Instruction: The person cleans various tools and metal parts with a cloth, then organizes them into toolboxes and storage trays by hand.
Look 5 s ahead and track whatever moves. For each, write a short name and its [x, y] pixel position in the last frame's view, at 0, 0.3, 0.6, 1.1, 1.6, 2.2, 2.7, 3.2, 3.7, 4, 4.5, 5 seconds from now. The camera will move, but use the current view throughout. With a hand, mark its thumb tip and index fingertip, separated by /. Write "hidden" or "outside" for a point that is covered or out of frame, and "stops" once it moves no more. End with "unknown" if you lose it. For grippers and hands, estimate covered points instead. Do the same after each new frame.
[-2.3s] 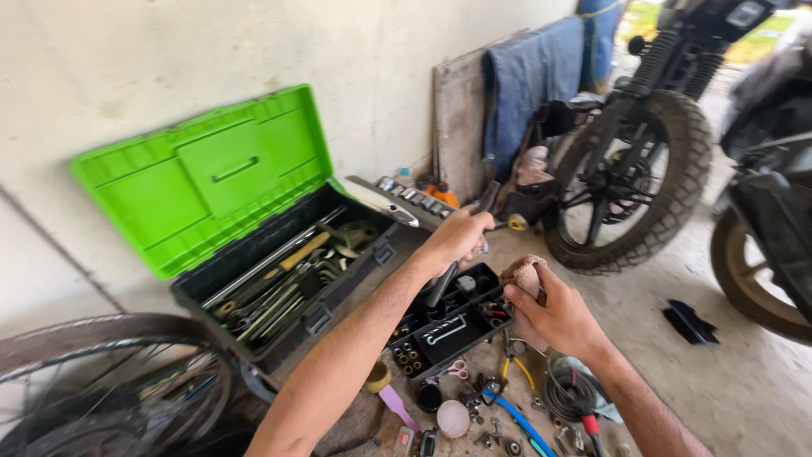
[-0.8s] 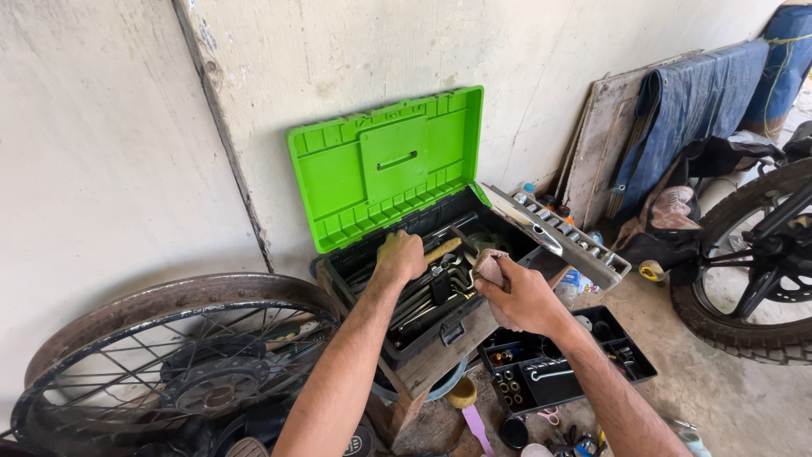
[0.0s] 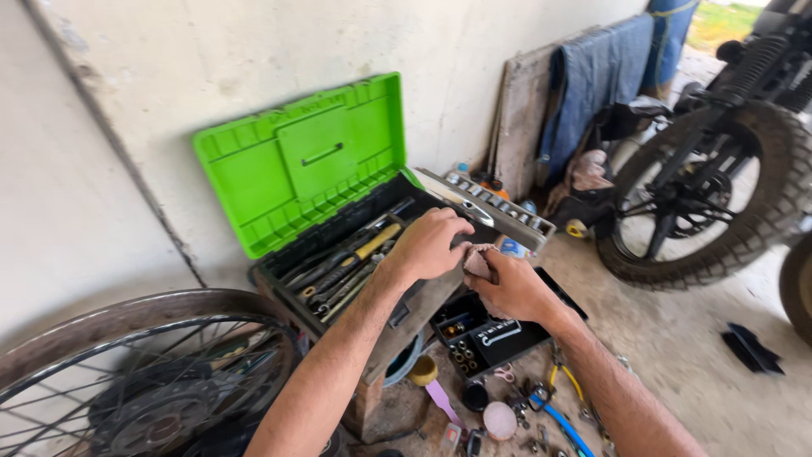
dirty pinkish-brown cloth: [478, 261] [538, 305] [585, 349] [649, 395] outside outside outside [644, 450] [616, 405] [589, 379] [557, 362] [533, 354]
left hand: [465, 246]/[468, 232] [525, 299]/[536, 287] [557, 353]/[559, 340] [579, 397]/[580, 392] [582, 434]/[581, 429] [586, 428]/[590, 417] [581, 429]/[583, 417] [635, 445]/[628, 430] [605, 411]/[600, 397] [575, 390]/[568, 372] [496, 357]/[489, 348] [462, 349]/[458, 346]
right hand: [469, 281]/[479, 269] [539, 328]/[539, 313] [606, 369]/[597, 343] [669, 406]/[655, 401] [662, 455]/[670, 450] outside outside [651, 432]/[635, 430] [611, 403]/[604, 405] [583, 378]/[587, 375] [552, 363]/[550, 363] [528, 353]/[526, 353]

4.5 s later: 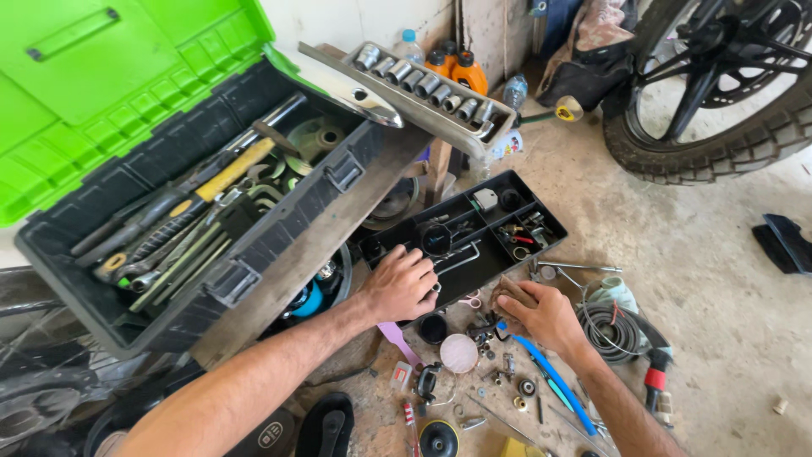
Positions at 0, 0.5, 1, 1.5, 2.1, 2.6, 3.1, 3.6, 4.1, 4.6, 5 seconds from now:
dirty pinkish-brown cloth: [510, 297] [477, 288] [499, 288] [551, 322] [553, 345] [566, 366] [542, 368] [569, 345] [602, 322] [572, 308] [558, 331]
blue hose: [548, 371] [548, 371] [548, 371] [548, 371] [529, 352] [552, 364] [537, 337] [562, 390] [565, 360] [573, 339] [564, 368]
left hand: [431, 296]/[423, 284] [397, 283]/[394, 278] [411, 280]/[403, 278] [486, 333]/[478, 331] [487, 359]/[485, 348] [530, 383]/[516, 380] [528, 371]/[529, 383] [536, 418]/[524, 417] [534, 378]/[526, 387] [551, 352]/[551, 386] [559, 319]/[553, 305]
right hand: [502, 300]/[503, 297] [471, 290]/[473, 287] [493, 289]/[493, 288] [548, 322]/[538, 316] [537, 367]/[543, 351] [549, 349]/[551, 357] [536, 349]/[529, 356] [582, 343]/[578, 348] [624, 329]/[611, 332] [592, 308]/[578, 313] [545, 338]/[544, 334]

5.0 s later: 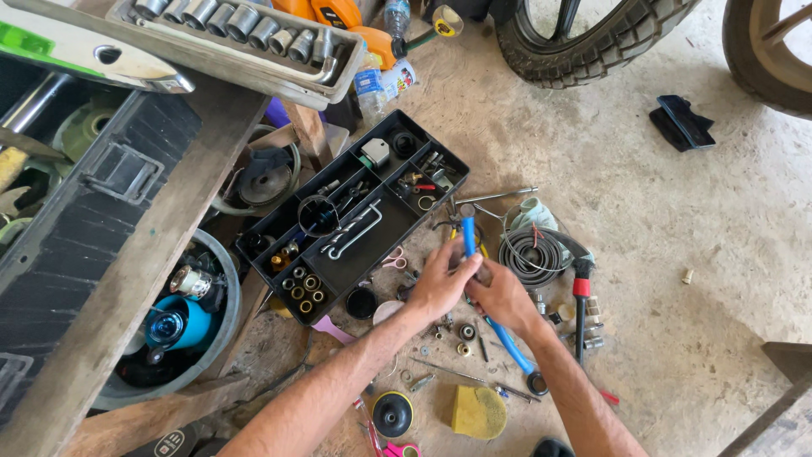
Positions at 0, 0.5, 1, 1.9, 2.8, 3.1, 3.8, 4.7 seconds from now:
dirty pinkish-brown cloth: [477, 273] [468, 290] [492, 291] [498, 301] stops
blue hose: [488, 311] [462, 257] [448, 246] [410, 210] outside outside outside outside
left hand: [476, 260]/[470, 244] [461, 232]/[462, 231] [445, 220]/[446, 214] [383, 192]/[372, 145] outside outside outside outside
right hand: [467, 282]/[466, 278] [462, 296]/[464, 283] [482, 299]/[493, 268] [465, 231]/[461, 200] outside outside outside outside

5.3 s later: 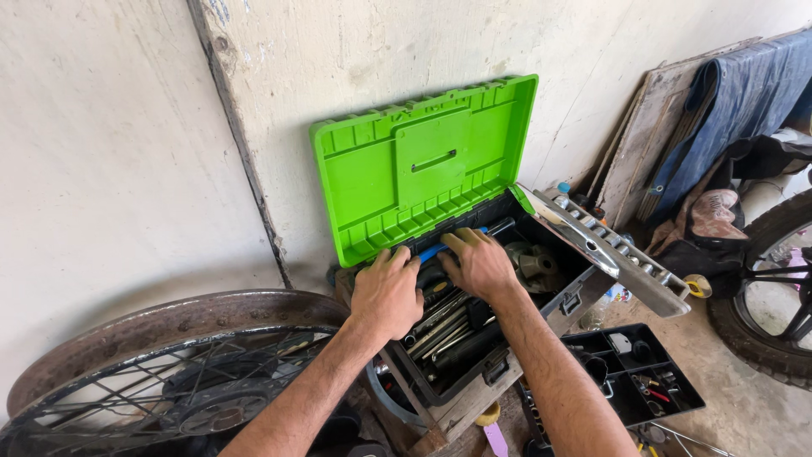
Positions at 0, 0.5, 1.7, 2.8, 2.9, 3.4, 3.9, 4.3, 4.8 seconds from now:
left hand: [415, 297]/[408, 260] [417, 294]/[414, 250] [484, 295]/[470, 283] outside outside outside outside/[654, 443] outside/[661, 453] [673, 456]/[666, 443]
right hand: [443, 256]/[447, 237] [438, 258]/[447, 238] [610, 337]/[601, 305] outside outside outside outside outside [701, 446]/[712, 456]

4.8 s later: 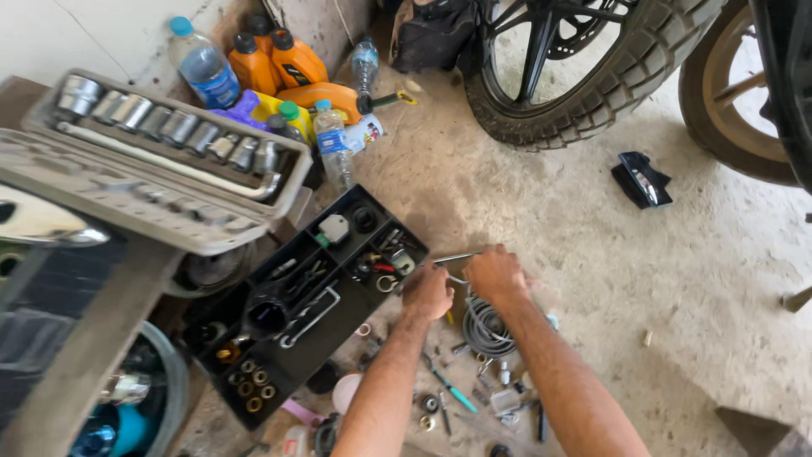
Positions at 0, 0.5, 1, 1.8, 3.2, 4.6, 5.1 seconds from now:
dirty pinkish-brown cloth: [523, 279] [514, 276] [497, 247] [548, 263] [522, 267] [369, 280] outside
chrome T-handle wrench: [454, 258] [458, 255] [441, 253] [469, 271] [545, 264] [372, 408] outside
left hand: [450, 292]/[444, 280] [451, 278]/[442, 264] [451, 272]/[440, 253] [465, 298]/[455, 277] [585, 351]/[565, 347] outside outside/[336, 456]
right hand: [468, 273]/[482, 274] [469, 265]/[464, 256] [453, 265]/[454, 251] [497, 282]/[497, 275] [555, 254]/[534, 254] [365, 280]/[368, 301] outside

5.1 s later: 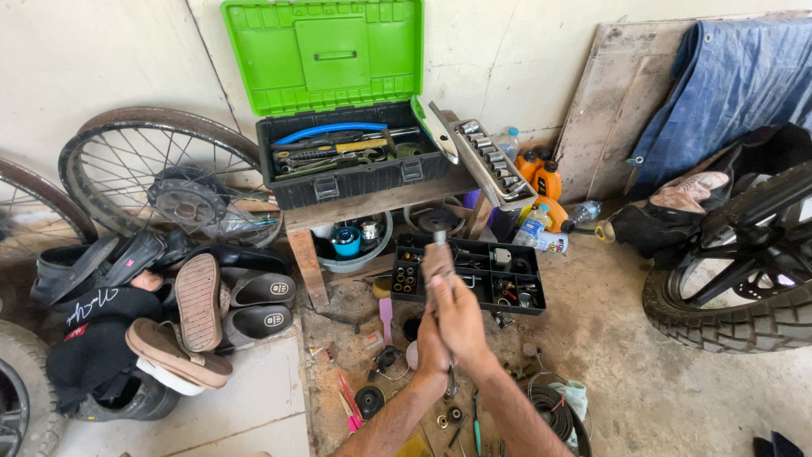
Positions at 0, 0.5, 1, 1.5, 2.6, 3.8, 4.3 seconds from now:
dirty pinkish-brown cloth: [438, 264] [447, 268] [440, 311] [451, 306] [426, 328] [421, 304] [455, 295]
chrome T-handle wrench: [443, 286] [442, 270] [418, 286] [429, 318] [407, 292] [387, 293] [387, 298]
left hand: [443, 305]/[453, 309] [422, 285]/[426, 271] [395, 258]/[411, 270] [357, 258]/[378, 276] [311, 265]/[340, 279] [315, 264]/[341, 277] [302, 270]/[326, 282]
right hand: [440, 274]/[433, 291] [447, 282]/[450, 284] [445, 327]/[452, 318] [458, 324]/[474, 309] [421, 325]/[424, 350] [448, 320]/[439, 291] [479, 304]/[469, 284]

